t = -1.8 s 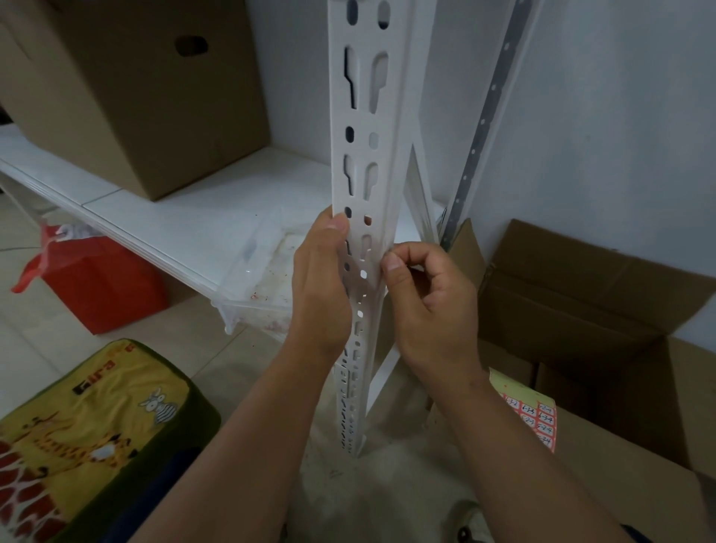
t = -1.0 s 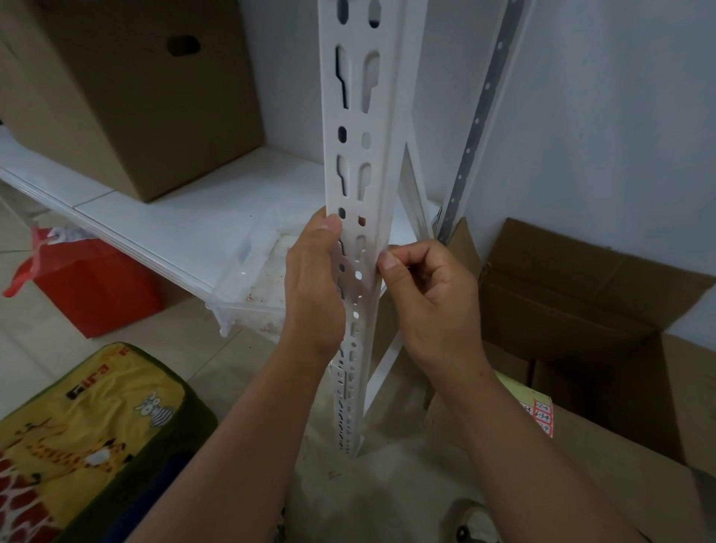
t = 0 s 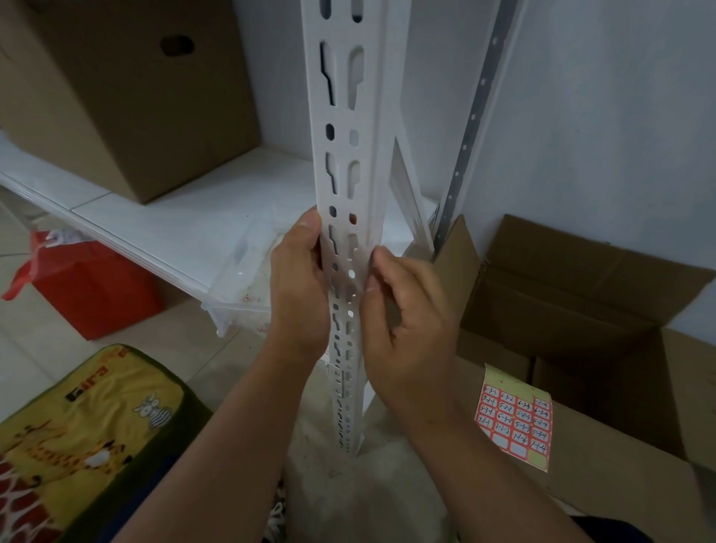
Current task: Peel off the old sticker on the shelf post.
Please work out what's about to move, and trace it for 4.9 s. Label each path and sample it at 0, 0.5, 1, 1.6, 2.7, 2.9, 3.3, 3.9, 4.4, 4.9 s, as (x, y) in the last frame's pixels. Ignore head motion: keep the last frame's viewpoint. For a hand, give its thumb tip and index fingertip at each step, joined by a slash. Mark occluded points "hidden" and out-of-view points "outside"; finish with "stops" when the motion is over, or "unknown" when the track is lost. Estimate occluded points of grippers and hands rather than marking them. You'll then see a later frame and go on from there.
left hand: (313, 218)/(358, 232) (318, 218)/(358, 235) (312, 219)/(358, 229) (386, 267)/(378, 249) (279, 236)/(292, 260) (301, 227)/(289, 212) (366, 237)/(319, 184) (374, 244)/(300, 178) (376, 251)/(303, 182) (370, 250)/(303, 183)
right hand: (376, 275)/(379, 245) (373, 284)/(373, 249) (373, 263)/(375, 258) (397, 259)/(379, 266) (378, 258)/(366, 243) (375, 258)/(365, 243) (386, 252)/(362, 248) (405, 254)/(370, 248) (405, 262)/(371, 247) (408, 264)/(373, 248)

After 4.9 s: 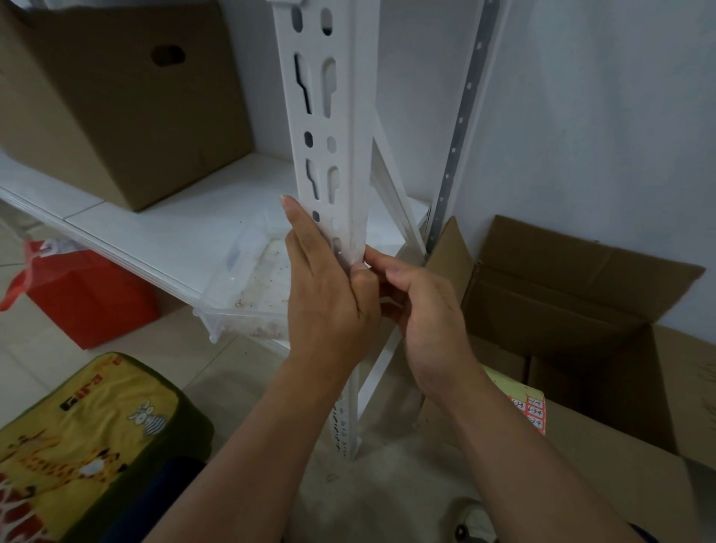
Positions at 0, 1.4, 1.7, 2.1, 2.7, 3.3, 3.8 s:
left hand: (355, 253)/(286, 189) (363, 236)/(293, 182) (361, 241)/(282, 184) (364, 242)/(281, 184) (354, 242)/(279, 184) (350, 239)/(287, 182) (351, 255)/(282, 192)
right hand: (392, 266)/(356, 251) (423, 250)/(352, 264) (425, 252)/(353, 263) (425, 253)/(351, 260) (425, 255)/(355, 256) stops

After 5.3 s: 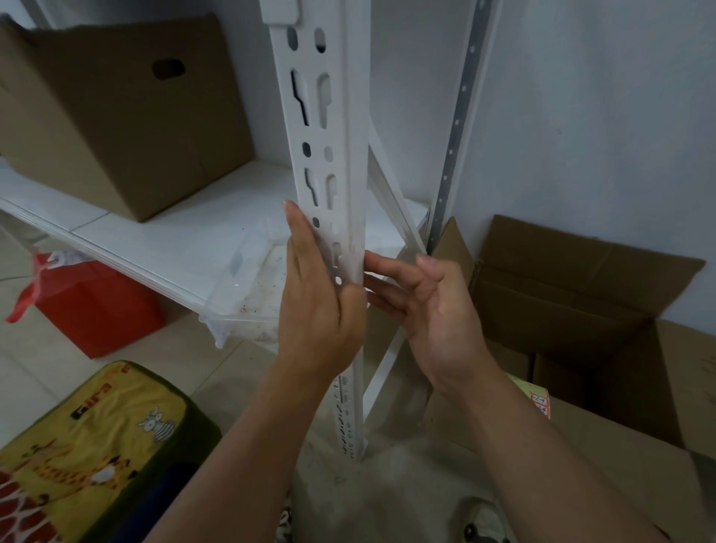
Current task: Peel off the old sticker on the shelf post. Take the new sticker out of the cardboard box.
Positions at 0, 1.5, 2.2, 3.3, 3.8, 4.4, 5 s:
left hand: (349, 264)/(286, 191) (358, 258)/(286, 192) (386, 276)/(393, 267) (273, 266)/(273, 247) (291, 264)/(302, 270) (449, 344)/(450, 343) (512, 386)/(492, 355)
right hand: (419, 260)/(354, 261) (425, 277)/(377, 260) (401, 295)/(388, 293) (326, 316)/(360, 247) (346, 324)/(361, 267) (479, 291)/(483, 323) (607, 352)/(609, 339)

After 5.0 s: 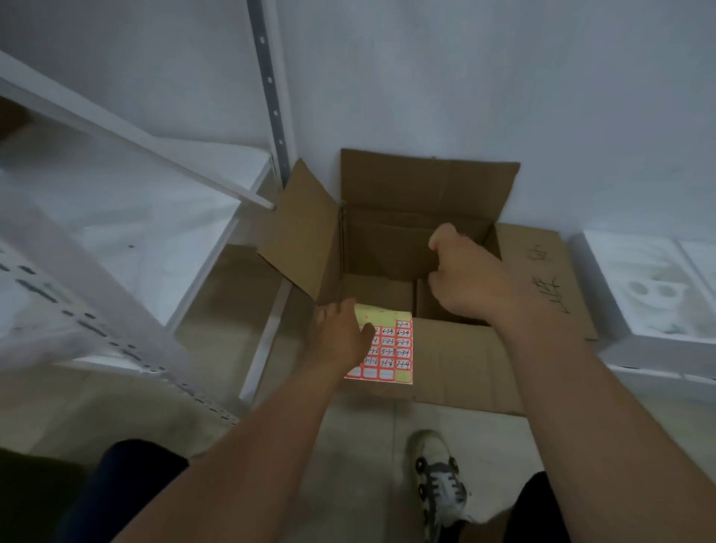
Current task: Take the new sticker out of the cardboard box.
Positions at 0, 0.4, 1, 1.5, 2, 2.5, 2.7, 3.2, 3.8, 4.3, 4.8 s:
yellow sheet of red-bordered labels: (383, 345) (386, 345) (377, 286) (319, 258) (316, 258) (339, 289) (347, 290) (334, 305) (320, 341) (312, 344) (316, 351)
small red-bordered sticker marked 6-2-4: (404, 325) (405, 323) (389, 287) (359, 218) (322, 222) (334, 217) (330, 219) (313, 221) (313, 252) (313, 257) (317, 261)
left hand: (371, 321)/(352, 296) (396, 324)/(356, 285) (364, 261)/(349, 243) (294, 234)/(295, 221) (289, 207)/(281, 191) (313, 221)/(333, 229) (312, 227)/(336, 238) (302, 223)/(323, 239) (316, 243)/(324, 259) stops
right hand: (425, 268)/(429, 255) (400, 283)/(416, 263) (393, 238)/(404, 250) (364, 222)/(350, 239) (332, 225)/(321, 236) (342, 218)/(344, 201) (340, 223)/(348, 218) (315, 236)/(320, 223) (311, 258)/(311, 265) (315, 268)/(309, 270) (317, 267)/(315, 276)

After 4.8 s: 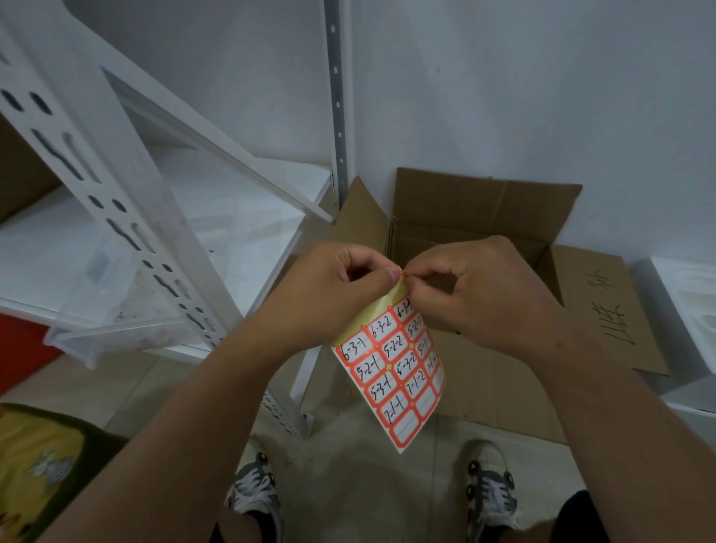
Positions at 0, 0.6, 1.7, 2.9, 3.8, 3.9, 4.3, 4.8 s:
yellow sheet of red-bordered labels: (392, 358) (381, 363) (377, 346) (381, 335) (372, 319) (373, 318) (374, 320) (382, 321)
small red-bordered sticker marked 6-2-4: (403, 274) (399, 279) (404, 275) (411, 272) (404, 259) (399, 253) (404, 255) (421, 249)
left hand: (400, 261)/(408, 277) (398, 270)/(405, 283) (419, 291)/(410, 283) (413, 283)/(409, 273) (393, 271)/(396, 256) (391, 264)/(391, 252) (394, 267)/(394, 254) (386, 263)/(384, 256)
right hand: (398, 280)/(392, 289) (401, 283)/(390, 288) (396, 278)/(403, 293) (412, 271)/(410, 287) (418, 259)/(420, 276) (401, 260)/(409, 272) (401, 252)/(400, 265) (423, 250)/(411, 267)

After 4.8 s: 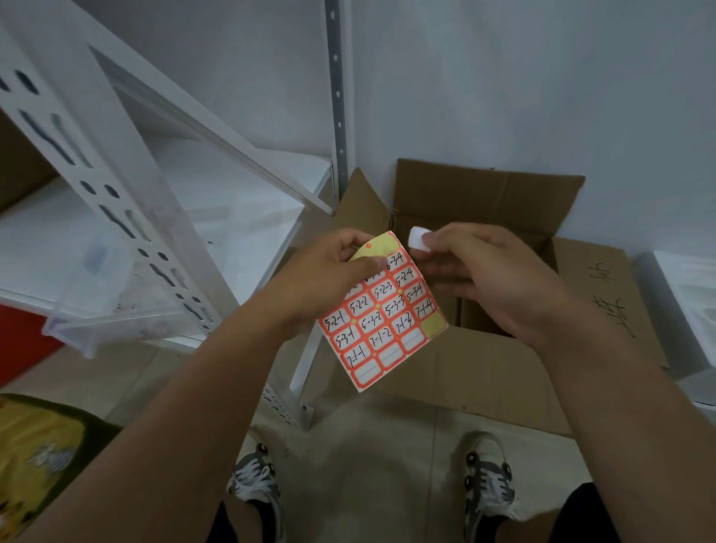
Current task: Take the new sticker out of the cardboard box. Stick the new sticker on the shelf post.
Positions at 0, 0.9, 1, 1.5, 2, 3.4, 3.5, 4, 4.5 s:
yellow sheet of red-bordered labels: (381, 311) (404, 294) (424, 317) (432, 349) (430, 358) stops
small red-bordered sticker marked 6-2-4: (421, 238) (476, 271) (480, 261) (488, 251) (483, 241) (353, 207) (354, 205) (371, 195) (403, 177)
left hand: (386, 253)/(384, 246) (396, 265)/(390, 258) (411, 293)/(410, 277) (419, 335)/(399, 292) (445, 251)/(444, 235) (343, 222)/(340, 195) (340, 221)/(339, 196) (353, 219)/(365, 211) (343, 218)/(359, 219)
right hand: (423, 240)/(410, 257) (475, 263)/(475, 285) (478, 254)/(477, 274) (489, 243)/(487, 265) (483, 234)/(477, 236) (357, 205)/(355, 207) (357, 200)/(357, 203) (378, 192)/(371, 196) (411, 177)/(401, 186)

